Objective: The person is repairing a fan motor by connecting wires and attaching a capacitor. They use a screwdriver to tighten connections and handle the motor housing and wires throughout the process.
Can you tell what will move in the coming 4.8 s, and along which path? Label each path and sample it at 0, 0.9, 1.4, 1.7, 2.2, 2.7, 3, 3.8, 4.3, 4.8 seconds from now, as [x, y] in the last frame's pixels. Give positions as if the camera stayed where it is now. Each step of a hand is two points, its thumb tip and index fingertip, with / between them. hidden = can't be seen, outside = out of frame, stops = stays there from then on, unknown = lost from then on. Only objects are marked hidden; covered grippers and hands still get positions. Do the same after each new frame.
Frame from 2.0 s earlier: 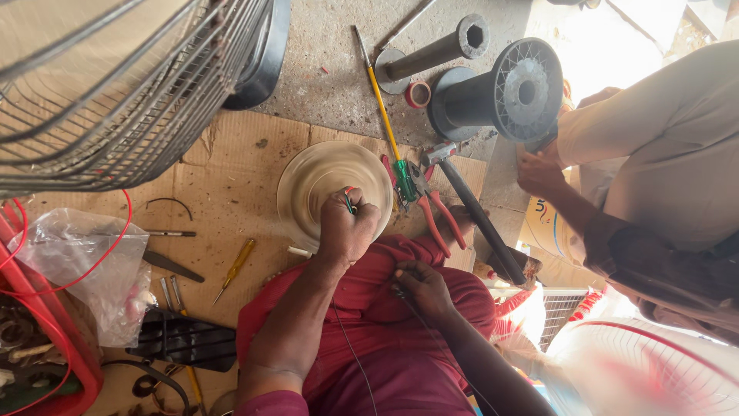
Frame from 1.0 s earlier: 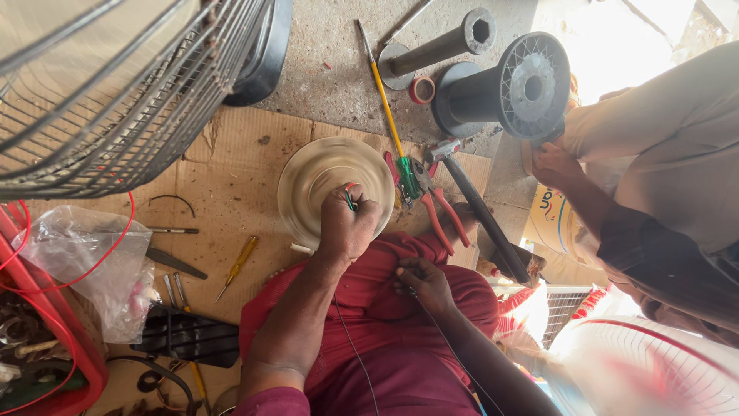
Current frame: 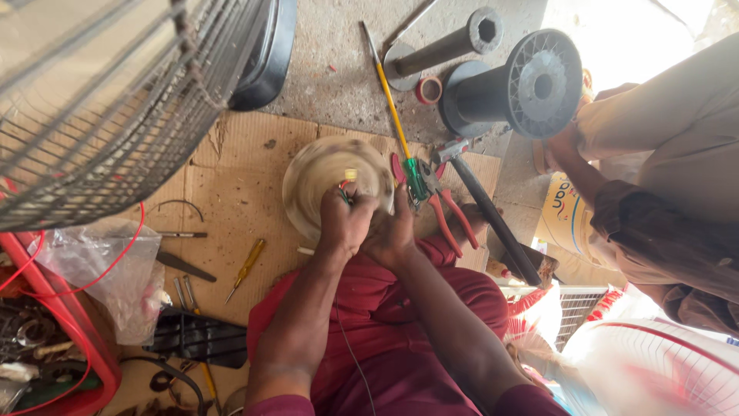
round beige fan motor with wires: [338, 191] [332, 185] [331, 186] [331, 185] [332, 181] [332, 180] [336, 185] [351, 204] [347, 191] [343, 195]
small yellow-handled screwdriver: hidden [394, 194] [378, 212] [374, 209] [366, 183] [347, 181] [364, 231] [385, 260] [378, 246] [374, 252]
left hand: [369, 198]/[359, 208] [342, 182]/[341, 176] [335, 179]/[333, 172] [341, 188]/[339, 181] [348, 194]/[344, 186] [359, 165]/[365, 165] [384, 170]/[372, 189] [401, 211]/[392, 211] [396, 202]/[388, 197] [392, 206]/[376, 204]
right hand: [408, 183]/[349, 188] [391, 208]/[400, 201] [382, 225]/[387, 211] [383, 224]/[383, 210] [383, 190]/[377, 177] [367, 215]/[363, 208] [398, 210]/[383, 216] [361, 187]/[373, 174] [409, 262]/[409, 257] [410, 266]/[410, 260]

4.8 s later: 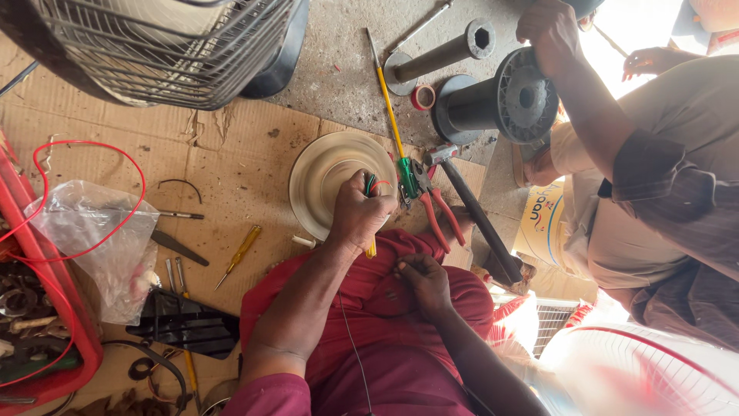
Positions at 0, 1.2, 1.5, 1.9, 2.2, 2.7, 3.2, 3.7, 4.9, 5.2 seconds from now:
round beige fan motor with wires: [344, 186] [342, 187] [342, 188] [343, 189] [342, 190] [342, 191] [344, 189] [339, 181] [403, 280] [409, 219]
small yellow-handled screwdriver: [371, 243] [369, 245] [366, 245] [365, 247] [363, 248] [363, 248] [364, 247] [358, 237] [413, 335] [426, 264]
large dark grey plastic spool: [491, 103] [491, 103] [491, 103] [491, 103] [491, 103] [491, 103] [491, 103] [509, 102] [416, 201] [454, 167]
left hand: [390, 199]/[375, 196] [389, 204]/[374, 198] [388, 204]/[373, 199] [387, 205]/[372, 200] [387, 207]/[372, 200] [386, 207]/[371, 200] [386, 205]/[371, 198] [380, 200]/[364, 190] [426, 293]/[403, 271] [446, 227]/[429, 218]
right hand: [402, 266]/[402, 260] [405, 267]/[406, 261] [406, 267]/[406, 261] [405, 267]/[405, 262] [405, 267]/[406, 261] [406, 268]/[406, 262] [413, 261]/[412, 257] [544, 131]/[521, 136] [433, 202]/[427, 184] [456, 230]/[425, 218]

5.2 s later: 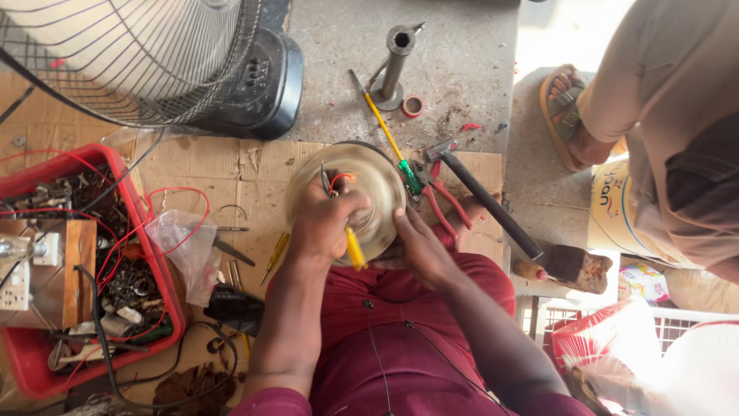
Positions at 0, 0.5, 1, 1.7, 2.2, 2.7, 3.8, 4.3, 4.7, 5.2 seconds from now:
round beige fan motor with wires: [345, 202] [365, 176] [363, 181] [366, 188] [368, 188] [363, 190] [369, 186] stops
small yellow-handled screwdriver: [349, 236] [378, 191] [404, 209] [453, 235] [440, 204] [416, 216] [383, 207] stops
left hand: [364, 201]/[344, 193] [373, 157]/[370, 155] [363, 175]/[361, 156] [398, 201]/[360, 160] [386, 191]/[374, 169] [372, 186]/[372, 172] [364, 183]/[369, 171] stops
right hand: [404, 212]/[388, 209] [408, 204]/[396, 222] [426, 219]/[414, 214] [453, 253]/[449, 242] [421, 210]/[419, 207] [396, 224]/[395, 225] [392, 221]/[389, 209] [383, 219]/[376, 211] [384, 217]/[375, 213] [391, 215]/[383, 210]

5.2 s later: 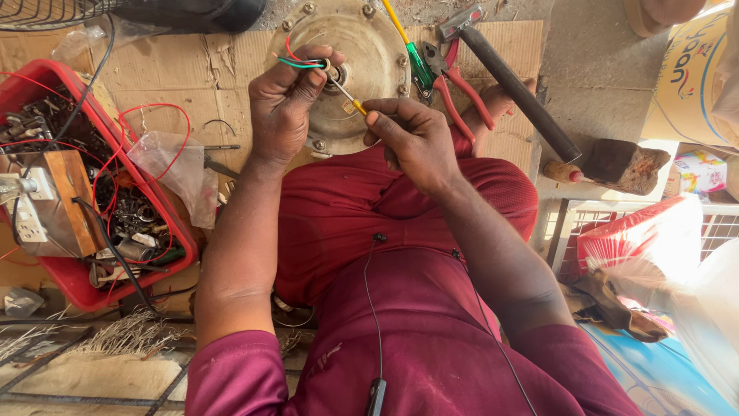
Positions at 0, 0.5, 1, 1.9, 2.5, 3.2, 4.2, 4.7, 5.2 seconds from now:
small yellow-handled screwdriver: [359, 106] [344, 108] [345, 121] [357, 108] [346, 112] [353, 91] [370, 100] [359, 104] [346, 107]
right hand: [373, 116]/[365, 108] [345, 126]/[347, 113] [360, 115]/[349, 120] [365, 122]/[362, 109] [360, 117]/[350, 114] [356, 98]/[354, 85] [376, 118]/[373, 98] [368, 115]/[361, 101] [360, 116]/[350, 112]

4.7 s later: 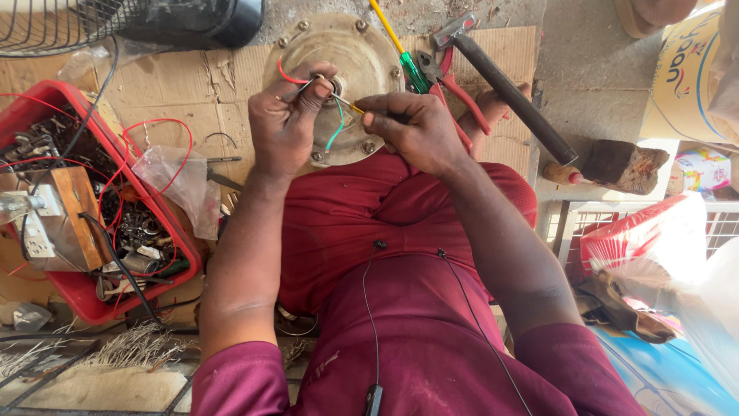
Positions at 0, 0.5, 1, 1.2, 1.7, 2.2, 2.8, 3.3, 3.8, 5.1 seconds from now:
round beige fan motor with wires: [334, 88] [335, 79] [339, 80] [339, 83] [338, 77] [339, 72] [339, 78] [333, 84] [335, 86] [323, 99]
small yellow-handled screwdriver: [357, 110] [344, 113] [363, 118] [348, 116] [354, 108] [344, 107] [348, 105] [350, 121] [370, 104] [384, 20]
left hand: [329, 88]/[330, 69] [333, 84]/[324, 65] [328, 84]/[329, 58] [331, 81]/[328, 63] [328, 79]/[325, 57] [330, 76]/[324, 59] [323, 81]/[320, 60] [322, 80]/[312, 61] [327, 84]/[322, 65] [318, 92]/[320, 68]
right hand: [366, 121]/[358, 107] [358, 122]/[348, 118] [349, 132]/[357, 108] [351, 125]/[350, 113] [357, 120]/[354, 109] [355, 114]/[347, 113] [361, 116]/[353, 116] [356, 105]/[344, 105] [367, 119]/[369, 97] [366, 45]/[372, 52]

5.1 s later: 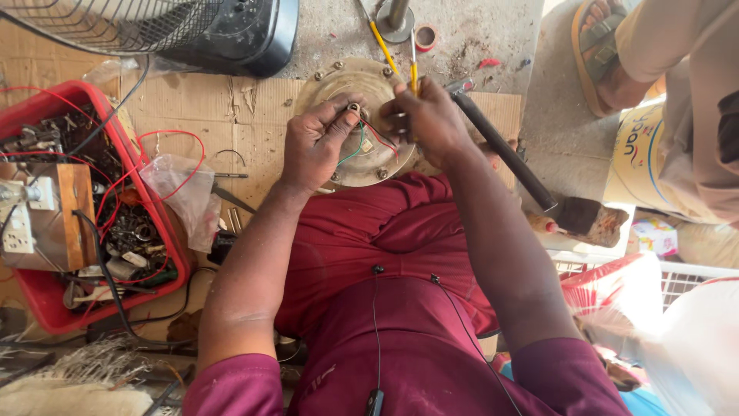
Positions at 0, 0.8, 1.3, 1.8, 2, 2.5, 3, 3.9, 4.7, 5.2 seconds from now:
round beige fan motor with wires: [357, 122] [321, 115] [322, 109] [358, 142] [352, 168] [340, 161] [346, 133] [361, 141] [338, 146] [322, 153]
small yellow-handled screwdriver: [413, 72] [394, 138] [459, 170] hidden hidden hidden hidden hidden [471, 163] hidden
hammer with black handle: [498, 144] [498, 144] [498, 144] [498, 144] [498, 144] [498, 144] [498, 144] [502, 117] [454, 125] [466, 127]
left hand: [355, 116]/[358, 97] [348, 101]/[338, 89] [335, 101]/[328, 80] [337, 139]/[315, 115] [328, 164]/[304, 144] [311, 160]/[290, 142] [315, 142]/[290, 122] [337, 147]/[308, 131] [308, 148]/[291, 138] [289, 148]/[258, 145]
right hand: [396, 87]/[399, 94] [379, 145]/[378, 149] [442, 168]/[438, 174] [407, 118]/[397, 114] [398, 145]/[395, 138] [399, 131]/[396, 127] [381, 115]/[378, 117] [516, 164]/[536, 170] [448, 165]/[453, 163] [503, 152]/[469, 154]

